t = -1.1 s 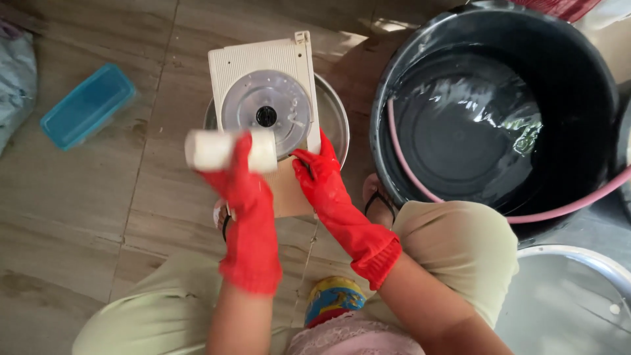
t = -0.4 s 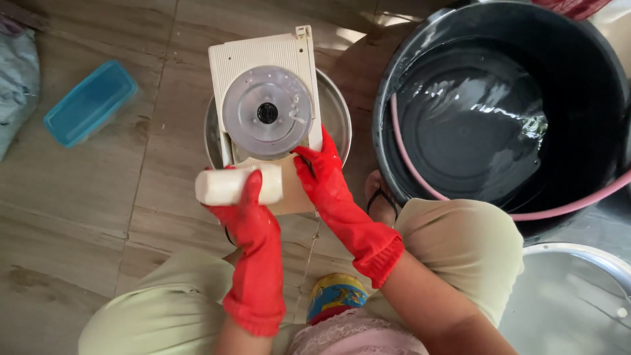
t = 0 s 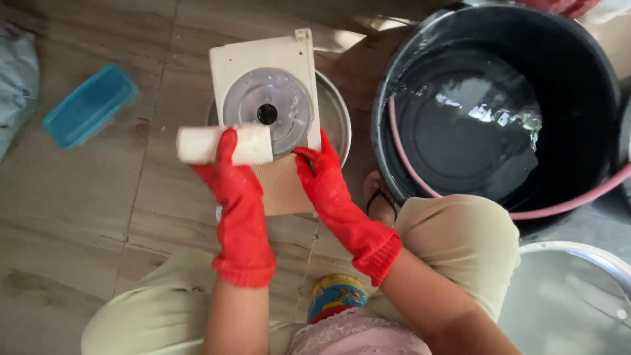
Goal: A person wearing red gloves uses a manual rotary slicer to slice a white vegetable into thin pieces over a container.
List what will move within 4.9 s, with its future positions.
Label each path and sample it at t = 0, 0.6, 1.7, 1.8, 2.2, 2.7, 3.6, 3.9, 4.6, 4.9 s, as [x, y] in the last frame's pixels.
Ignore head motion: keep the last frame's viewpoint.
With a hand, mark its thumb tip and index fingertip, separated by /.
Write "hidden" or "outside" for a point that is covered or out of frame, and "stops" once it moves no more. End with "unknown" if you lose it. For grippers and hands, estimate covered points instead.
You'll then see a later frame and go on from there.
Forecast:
peeled white vegetable log: [225, 145] [215, 163] [221, 167] [221, 166] [220, 165] [222, 166] [215, 163] [239, 169] [259, 192] [243, 172]
cream slicer with round blade: [268, 125] [252, 131] [252, 131] [252, 131] [252, 131] [252, 131] [256, 129] [267, 125] stops
left hand: [230, 130]/[190, 135] [220, 153]/[180, 151] [234, 156]/[189, 149] [234, 157]/[189, 150] [233, 158]/[188, 149] [237, 158]/[191, 149] [227, 152]/[184, 145] [268, 168]/[220, 143] [292, 195]/[238, 168] [254, 172]/[217, 143]
right hand: [294, 162]/[289, 150] [319, 159]/[299, 128] [305, 115]/[316, 121] [312, 116]/[321, 121] [329, 127]/[325, 126] [305, 118]/[304, 115] [265, 146]/[302, 128] [281, 143]/[311, 123] [295, 191]/[282, 156] [287, 184]/[290, 163]

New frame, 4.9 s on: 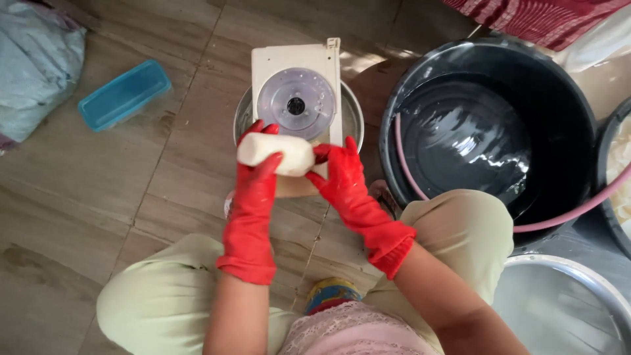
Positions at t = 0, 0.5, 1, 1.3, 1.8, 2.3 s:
peeled white vegetable log: [276, 154] [263, 155] [266, 155] [266, 156] [266, 135] [267, 125]
left hand: [286, 155]/[258, 125] [271, 136]/[230, 133] [281, 143]/[234, 138] [278, 147]/[227, 144] [275, 121]/[223, 121] [274, 118]/[225, 117]
right hand: [307, 176]/[314, 156] [309, 168]/[307, 163] [312, 157]/[321, 140] [315, 151]/[316, 142] [316, 151]/[313, 147] [313, 154]/[311, 147]

